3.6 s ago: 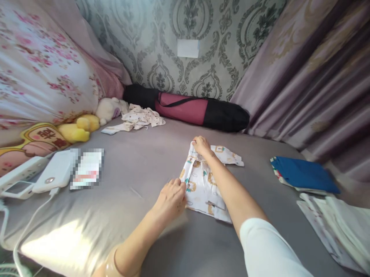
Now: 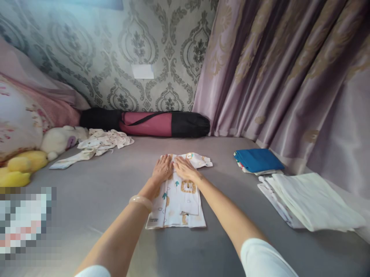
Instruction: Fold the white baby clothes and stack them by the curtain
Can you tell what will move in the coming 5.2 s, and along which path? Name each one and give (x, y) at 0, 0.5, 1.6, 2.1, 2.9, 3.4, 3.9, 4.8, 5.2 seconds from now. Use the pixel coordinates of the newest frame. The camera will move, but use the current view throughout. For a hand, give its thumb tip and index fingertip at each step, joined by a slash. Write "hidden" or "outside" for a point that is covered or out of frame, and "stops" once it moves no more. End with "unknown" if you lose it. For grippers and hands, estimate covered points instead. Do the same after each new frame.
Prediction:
left hand: (172, 163)/(171, 157) (175, 164)/(170, 156) (176, 165)/(170, 156) (167, 156)/(166, 154) (164, 147)/(165, 154) (166, 157)/(167, 153) (165, 157)/(166, 153) (171, 202)/(167, 188) (156, 197)/(157, 188)
right hand: (175, 164)/(175, 157) (189, 158)/(197, 153) (211, 154)/(211, 156) (210, 151)/(209, 152) (161, 181)/(157, 184) (162, 207)/(156, 210) (159, 215)/(162, 214) (164, 169)/(167, 161) (155, 167)/(160, 158)

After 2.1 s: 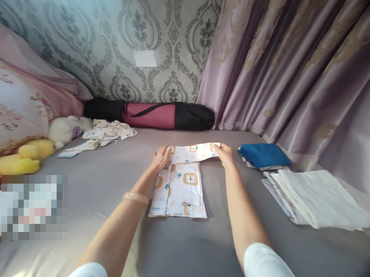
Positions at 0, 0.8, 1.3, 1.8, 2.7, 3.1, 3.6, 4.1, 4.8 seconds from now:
left hand: (169, 149)/(169, 147) (167, 139)/(168, 146) (168, 150)/(170, 146) (168, 149)/(169, 146) (172, 194)/(170, 180) (158, 188)/(160, 179) (150, 185)/(155, 180) (146, 183)/(153, 178) (142, 183)/(148, 176)
right hand: (214, 144)/(213, 146) (162, 174)/(159, 176) (164, 198)/(158, 201) (161, 205)/(164, 204) (167, 161)/(169, 154) (158, 159)/(163, 151) (161, 156)/(166, 147) (156, 173)/(164, 160) (146, 201)/(154, 182)

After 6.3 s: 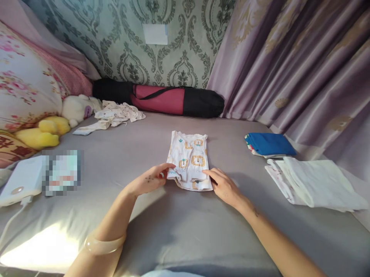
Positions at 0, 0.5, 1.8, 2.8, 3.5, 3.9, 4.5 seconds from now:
white lion-print baby shirt: (189, 160) (190, 176) (190, 162) stops
left hand: (167, 181)/(176, 170) (174, 195)/(174, 196) (174, 149)/(170, 152) (173, 153)/(169, 149) (162, 153)/(163, 153) (156, 150)/(157, 150) (181, 160)/(181, 150)
right hand: (211, 180)/(201, 173) (216, 198)/(207, 199) (209, 156)/(211, 155) (195, 159)/(199, 150) (166, 158)/(170, 146) (165, 160)/(169, 150) (187, 159)/(190, 151)

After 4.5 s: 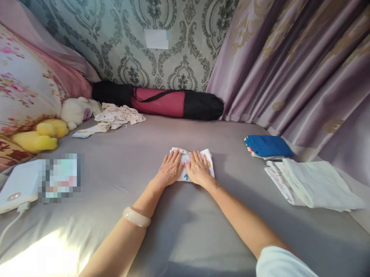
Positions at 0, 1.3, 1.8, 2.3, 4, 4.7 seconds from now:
white lion-print baby shirt: (191, 165) (203, 171) (212, 167) (225, 158) (273, 141) (283, 143)
left hand: (183, 163)/(182, 153) (178, 163)/(170, 164) (183, 161)/(181, 159) (189, 164)/(187, 158) (183, 164)/(184, 161) (184, 164)/(184, 161)
right hand: (189, 162)/(191, 153) (208, 167)/(209, 172) (220, 162)/(215, 160) (220, 157)/(219, 150) (284, 136)/(297, 136) (262, 140)/(265, 136)

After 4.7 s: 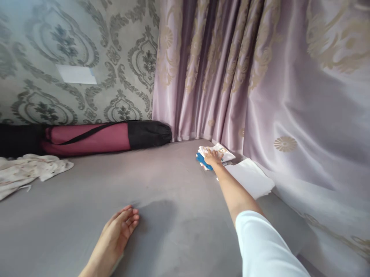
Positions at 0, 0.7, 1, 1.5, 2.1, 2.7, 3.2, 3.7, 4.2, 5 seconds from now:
white lion-print baby shirt: (218, 153) (208, 166) stops
white dotted baby wrap top with cartoon print: (39, 167) (39, 167) (39, 167) (34, 168) (78, 184) (123, 216) (140, 175) (144, 194) (135, 215) (131, 166)
left hand: (132, 211)/(132, 207) (108, 199)/(111, 197) (42, 196)/(45, 189) (62, 172)/(64, 174) (116, 204)/(114, 202) outside (36, 264)/outside outside (68, 276)/outside outside
right hand: (206, 153)/(208, 149) (134, 192)/(136, 183) (134, 193)/(136, 183) (133, 192)/(135, 183) (134, 193)/(135, 183) (128, 193)/(130, 184) (168, 140)/(171, 140) (166, 138)/(167, 138) (138, 187)/(142, 190) (166, 158)/(165, 153)

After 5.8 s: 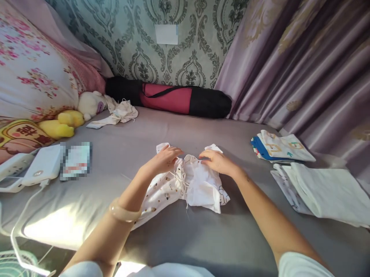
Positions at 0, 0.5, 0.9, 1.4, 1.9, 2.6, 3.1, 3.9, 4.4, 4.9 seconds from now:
white dotted baby wrap top with cartoon print: (185, 185) (179, 185) (179, 184) (179, 185) (186, 167) (199, 139) (204, 110) (206, 110) (206, 122) (211, 132)
left hand: (176, 159)/(183, 159) (148, 162)/(148, 166) (168, 157)/(170, 158) (167, 168)/(165, 165) (167, 129)/(160, 138) (173, 89)/(174, 95) (180, 92)/(178, 95) (180, 88)/(180, 89) (180, 81)/(180, 88) (188, 99)/(186, 101)
right hand: (203, 161)/(199, 161) (216, 162)/(214, 163) (213, 165)/(215, 168) (217, 168)/(217, 170) (225, 140)/(226, 148) (247, 106)/(240, 111) (234, 106)/(232, 109) (241, 100)/(236, 105) (244, 110)/(237, 113) (242, 114)/(237, 117)

